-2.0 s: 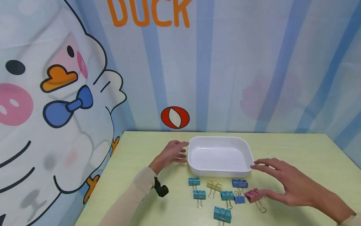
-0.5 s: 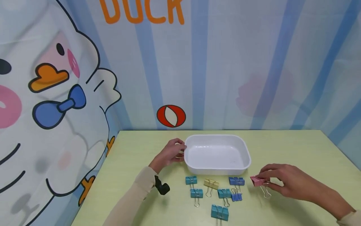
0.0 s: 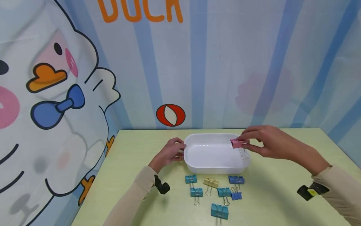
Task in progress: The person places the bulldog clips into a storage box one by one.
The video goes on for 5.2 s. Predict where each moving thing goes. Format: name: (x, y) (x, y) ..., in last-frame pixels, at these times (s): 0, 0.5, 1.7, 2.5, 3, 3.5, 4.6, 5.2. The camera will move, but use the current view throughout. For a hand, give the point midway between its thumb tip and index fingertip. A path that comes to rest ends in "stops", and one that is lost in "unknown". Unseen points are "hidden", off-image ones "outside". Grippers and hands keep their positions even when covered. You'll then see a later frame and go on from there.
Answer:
pink binder clip: (239, 144) (223, 159) stops
large blue binder clip: (236, 180) (236, 180) (236, 180) (237, 181) (243, 178) (250, 169) (227, 128) (222, 150)
right hand: (236, 144) (223, 130) (240, 172) (233, 177) (238, 176) (247, 167) (227, 123) (227, 147)

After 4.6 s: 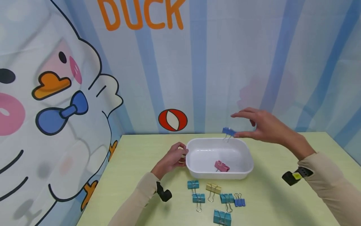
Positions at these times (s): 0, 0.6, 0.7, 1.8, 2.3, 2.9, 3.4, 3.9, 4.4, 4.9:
large blue binder clip: (229, 132) (224, 155) stops
small blue binder clip: (240, 203) (240, 203) (240, 203) (242, 203) (244, 204) (245, 189) (236, 160) (222, 142) (212, 138) (196, 161)
right hand: (229, 127) (229, 152) (229, 155) (233, 199) (236, 200) (238, 186) (230, 160) (216, 143) (207, 138) (210, 141)

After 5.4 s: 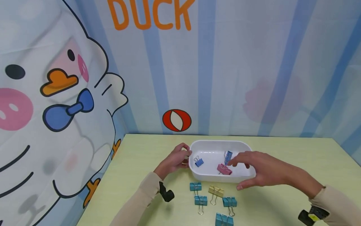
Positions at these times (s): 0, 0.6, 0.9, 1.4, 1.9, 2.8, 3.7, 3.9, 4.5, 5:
teal binder clip: (230, 202) (230, 202) (229, 203) (230, 203) (231, 195) (223, 155) (211, 171) stops
right hand: (227, 172) (227, 199) (225, 198) (225, 198) (226, 192) (220, 155) (212, 137) (212, 145) (216, 174) (223, 212)

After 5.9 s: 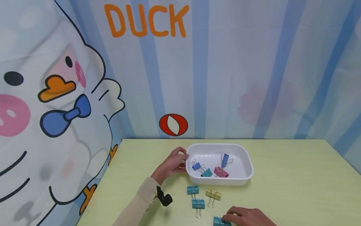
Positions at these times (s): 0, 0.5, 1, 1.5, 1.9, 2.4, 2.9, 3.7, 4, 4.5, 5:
large teal binder clip: (222, 222) (222, 217) (221, 176) (224, 146) (223, 136) (213, 162) stops
yellow binder clip: (213, 195) (213, 195) (213, 195) (213, 195) (213, 195) (213, 195) (213, 195) (213, 195) (213, 193) (214, 193) (216, 184)
right hand: (219, 221) (220, 213) (221, 175) (223, 148) (221, 138) (216, 137) (210, 158) (211, 190) (211, 189) (212, 189) (214, 180)

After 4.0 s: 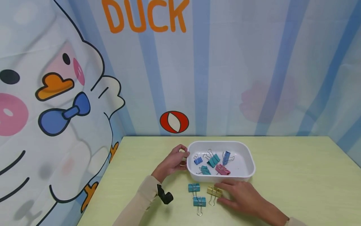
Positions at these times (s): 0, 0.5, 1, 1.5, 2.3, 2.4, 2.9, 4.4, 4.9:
yellow binder clip: (214, 191) (215, 191) (218, 182) (226, 150) (236, 137) (238, 137) (241, 170) stops
right hand: (212, 187) (213, 187) (215, 178) (225, 151) (234, 139) (236, 139) (226, 146) (200, 197) (200, 196)

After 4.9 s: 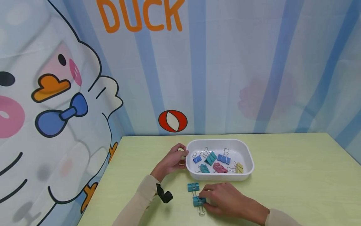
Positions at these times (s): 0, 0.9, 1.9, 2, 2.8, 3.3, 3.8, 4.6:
teal binder clip: (199, 201) (207, 168) (222, 142) (225, 161) stops
right hand: (199, 195) (208, 166) (222, 136) (222, 137) (201, 171) (194, 185) stops

